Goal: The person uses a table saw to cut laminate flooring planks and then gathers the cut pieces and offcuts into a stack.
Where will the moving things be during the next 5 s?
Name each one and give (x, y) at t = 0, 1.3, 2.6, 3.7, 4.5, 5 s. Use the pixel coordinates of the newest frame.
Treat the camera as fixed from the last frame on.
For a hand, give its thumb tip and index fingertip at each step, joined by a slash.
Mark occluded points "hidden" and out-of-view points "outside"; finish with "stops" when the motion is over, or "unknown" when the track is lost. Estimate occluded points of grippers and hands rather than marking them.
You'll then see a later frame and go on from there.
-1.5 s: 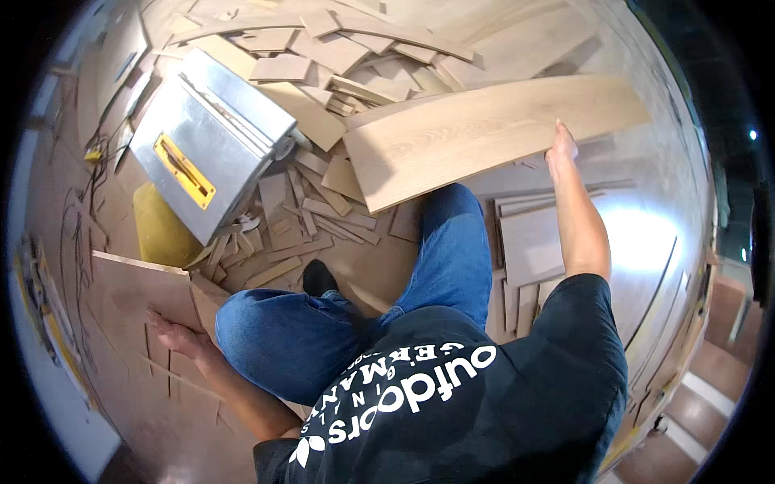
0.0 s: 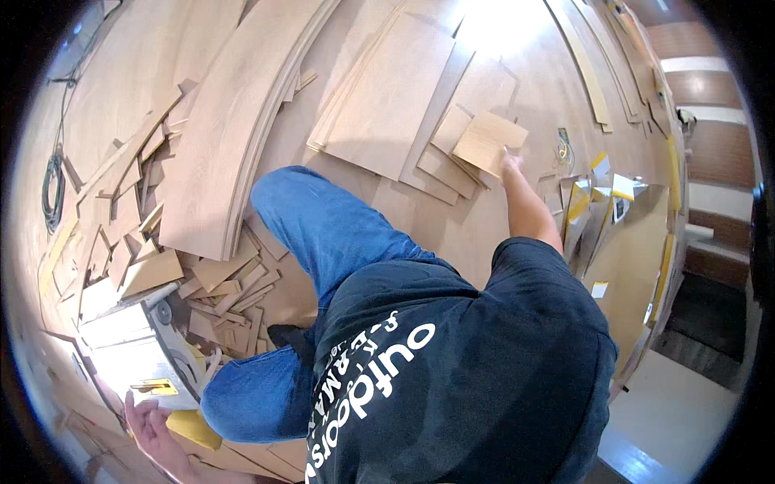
stack of long laminate planks: hidden (432, 412) (472, 365) (478, 364) (480, 383) (467, 420)
left hand: (152, 413)/(129, 392) (375, 382)/(376, 373) (458, 338)/(456, 327) (459, 333)/(457, 327) (468, 331)/(457, 320) (469, 380)/(469, 373)
right hand: (501, 143)/(517, 151) (97, 321)/(94, 315) (264, 330)/(264, 321) (326, 343)/(316, 334) (383, 355)/(370, 351) (418, 373)/(403, 378)

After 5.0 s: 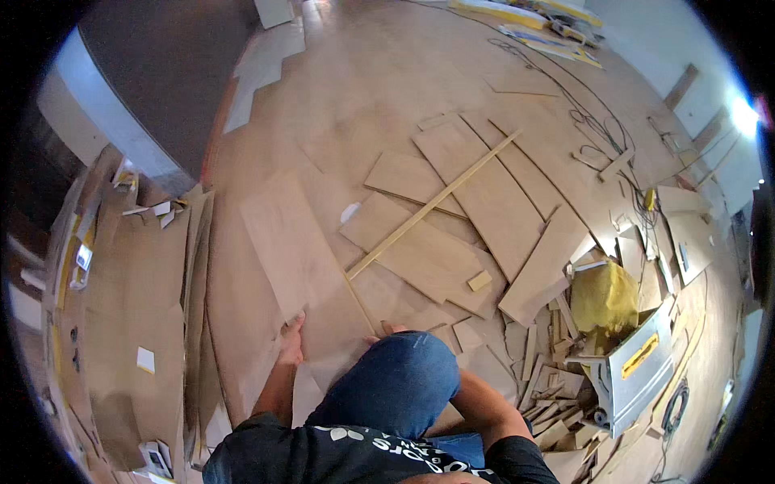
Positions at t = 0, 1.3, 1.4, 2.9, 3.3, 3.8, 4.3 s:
stack of long laminate planks: (303, 260) (430, 237) (427, 233) (412, 241) (420, 231) (407, 246) (403, 249)
stack of short laminate offcuts: hidden hidden hidden (309, 360) (314, 377) (326, 363) (334, 342)
left hand: (301, 314)/(298, 310) (382, 303)/(373, 280) (382, 304)/(373, 281) (290, 358)/(266, 346) (291, 382)/(275, 376) (306, 371)/(297, 366) (314, 359)/(302, 345)
right hand: (370, 341)/(384, 326) (437, 297)/(442, 285) (436, 297)/(441, 284) (462, 263)/(476, 233) (459, 263)/(474, 237) (437, 276)/(442, 257) (434, 281)/(441, 259)

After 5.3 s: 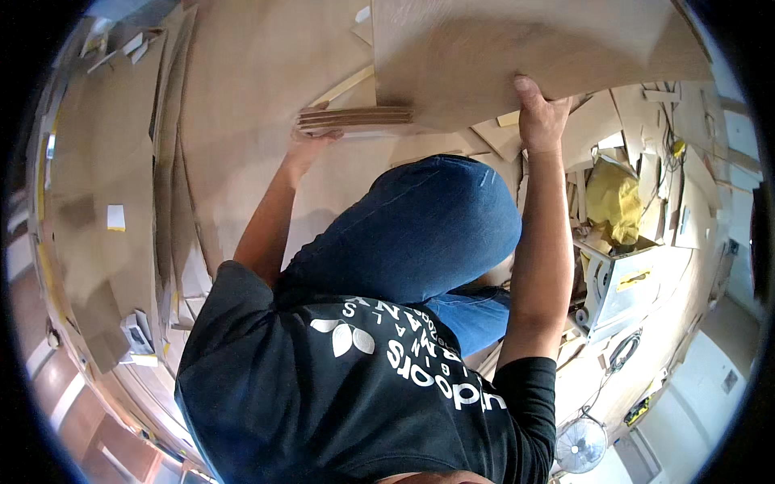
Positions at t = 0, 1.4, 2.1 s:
stack of long laminate planks: (521, 54) (639, 98) (606, 339)
stack of short laminate offcuts: (355, 122) (292, 53) (381, 180)
left hand: (339, 134)/(328, 108) (293, 0)/outside (420, 167)/(419, 147)
right hand: (514, 77)/(525, 64) (646, 122)/(618, 117) (602, 353)/(583, 329)

